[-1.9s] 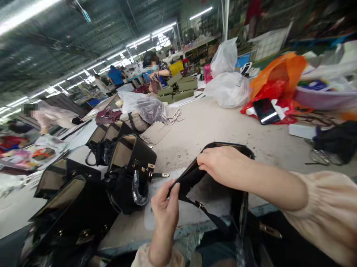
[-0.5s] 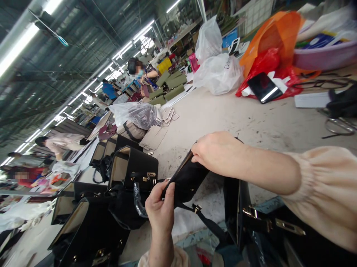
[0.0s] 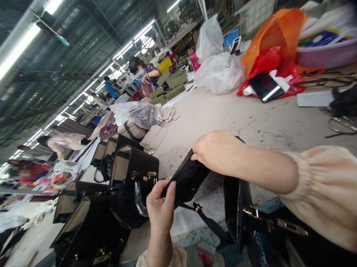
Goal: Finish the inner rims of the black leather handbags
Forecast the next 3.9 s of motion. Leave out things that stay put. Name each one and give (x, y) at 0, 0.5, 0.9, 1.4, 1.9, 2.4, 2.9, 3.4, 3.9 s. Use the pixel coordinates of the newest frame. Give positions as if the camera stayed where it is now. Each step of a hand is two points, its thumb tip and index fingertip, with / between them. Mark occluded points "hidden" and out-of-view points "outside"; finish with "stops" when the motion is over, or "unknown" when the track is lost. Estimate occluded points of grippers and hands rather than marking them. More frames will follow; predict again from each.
black leather handbag: (218, 185) (217, 183) (217, 184) (215, 185) (217, 183) (219, 184) (219, 181) (217, 179) (215, 179)
left hand: (174, 185)/(174, 186) (174, 183)/(175, 180) (175, 183)/(176, 182) (177, 179)/(179, 177) (177, 180)/(179, 182) (170, 182)/(180, 182) (174, 185)/(175, 172) (180, 164)/(181, 157) (181, 163)/(182, 160)
right hand: (194, 155)/(200, 156) (193, 154)/(200, 155) (194, 153)/(200, 155) (191, 152)/(196, 152) (193, 152)/(196, 152) (192, 152)/(199, 153) (192, 152)/(198, 153) (195, 149)/(194, 144) (195, 147)/(195, 144)

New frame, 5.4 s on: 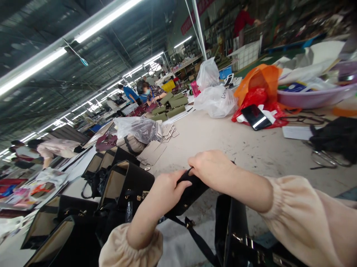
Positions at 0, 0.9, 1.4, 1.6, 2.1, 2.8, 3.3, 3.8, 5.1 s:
black leather handbag: (212, 204) (213, 202) (214, 203) (214, 202) (209, 199) (209, 206) (216, 217) (212, 210) (212, 185)
left hand: (188, 182)/(189, 180) (188, 177)/(185, 186) (189, 177)/(185, 186) (194, 176)/(190, 183) (199, 165)/(197, 169) (194, 161)/(193, 166) (182, 177)/(184, 186) (178, 192)/(176, 205) (210, 165)/(206, 170)
right hand: (193, 169)/(196, 169) (202, 163)/(206, 166) (203, 162)/(206, 164) (205, 161)/(208, 163) (206, 159)/(206, 162) outside/(223, 225) (290, 257)/(257, 204) (266, 199)/(239, 177) (232, 170)/(225, 168)

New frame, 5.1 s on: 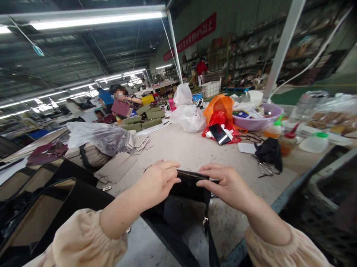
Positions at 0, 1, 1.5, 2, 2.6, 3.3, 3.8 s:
black leather handbag: (181, 202) (182, 203) (179, 203) (179, 202) (179, 201) (172, 201) (178, 200)
left hand: (180, 178)/(176, 184) (180, 177)/(178, 181) (180, 176)/(176, 182) (179, 175)/(175, 181) (179, 174)/(174, 180) (175, 176)/(171, 178) (181, 170)/(175, 174)
right hand: (200, 182)/(194, 181) (199, 179)/(195, 181) (195, 182)/(191, 175) (190, 175)/(189, 177) (190, 174)/(190, 179) (187, 173)/(189, 180) (194, 170)/(198, 179)

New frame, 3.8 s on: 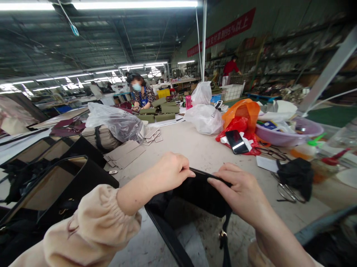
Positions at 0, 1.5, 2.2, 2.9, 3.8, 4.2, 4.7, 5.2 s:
black leather handbag: (187, 206) (187, 202) (190, 197) (189, 196) (198, 206) (196, 204) (196, 207) (194, 207)
left hand: (194, 174)/(187, 176) (187, 178)/(187, 171) (178, 169)/(173, 174) (178, 164)/(173, 170) (185, 173)/(180, 180) (185, 171)/(180, 179) (185, 172)/(181, 179) (187, 177)/(181, 182)
right hand: (211, 178)/(213, 189) (207, 175)/(209, 185) (209, 174)/(211, 184) (208, 173)/(210, 184) (212, 182)/(211, 179) (209, 179)/(213, 187) (208, 181)/(206, 180) (207, 180)/(210, 184)

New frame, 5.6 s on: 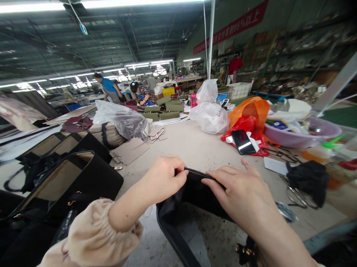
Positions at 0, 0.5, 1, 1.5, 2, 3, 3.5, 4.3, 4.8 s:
black leather handbag: (195, 208) (193, 206) (197, 206) (197, 206) (193, 207) (197, 205) (200, 204) (211, 220) (237, 221)
left hand: (186, 172)/(183, 180) (185, 170)/(184, 179) (184, 168)/(184, 176) (187, 169)/(188, 176) (188, 172)/(183, 180) (187, 167)/(185, 172) (187, 165)/(184, 171) (197, 177)/(192, 174) (214, 167)/(208, 172)
right hand: (209, 179)/(209, 180) (205, 178)/(209, 188) (220, 181)/(217, 183) (202, 179)/(202, 175) (198, 175)/(202, 180) (208, 174)/(205, 176) (221, 181)/(217, 169) (241, 205)/(244, 214) (264, 203)/(271, 217)

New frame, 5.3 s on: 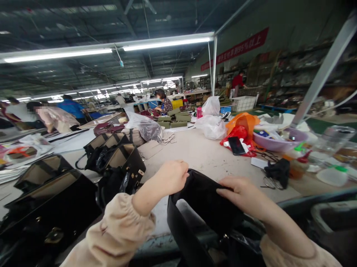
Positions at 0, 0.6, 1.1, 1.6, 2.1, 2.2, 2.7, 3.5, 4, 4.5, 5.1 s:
black leather handbag: (205, 215) (198, 225) (194, 218) (193, 215) (193, 213) (192, 213) (193, 211) (193, 208) (193, 210) (193, 207) (195, 202)
left hand: (187, 173)/(184, 177) (184, 173)/(181, 175) (182, 171)/(181, 175) (180, 171)/(181, 174) (179, 171)/(181, 174) (179, 171)/(182, 174) (180, 171)/(182, 174) (181, 178)/(180, 177) (175, 175)/(179, 176) (184, 175)/(182, 167) (185, 169)/(183, 164)
right hand: (220, 188)/(221, 197) (189, 180)/(196, 176) (190, 174)/(197, 182) (191, 173)/(197, 180) (190, 172)/(196, 179) (189, 171)/(194, 178) (188, 170)/(194, 176) (189, 169)/(189, 170) (187, 169)/(191, 172) (192, 166)/(193, 170) (191, 164)/(195, 168)

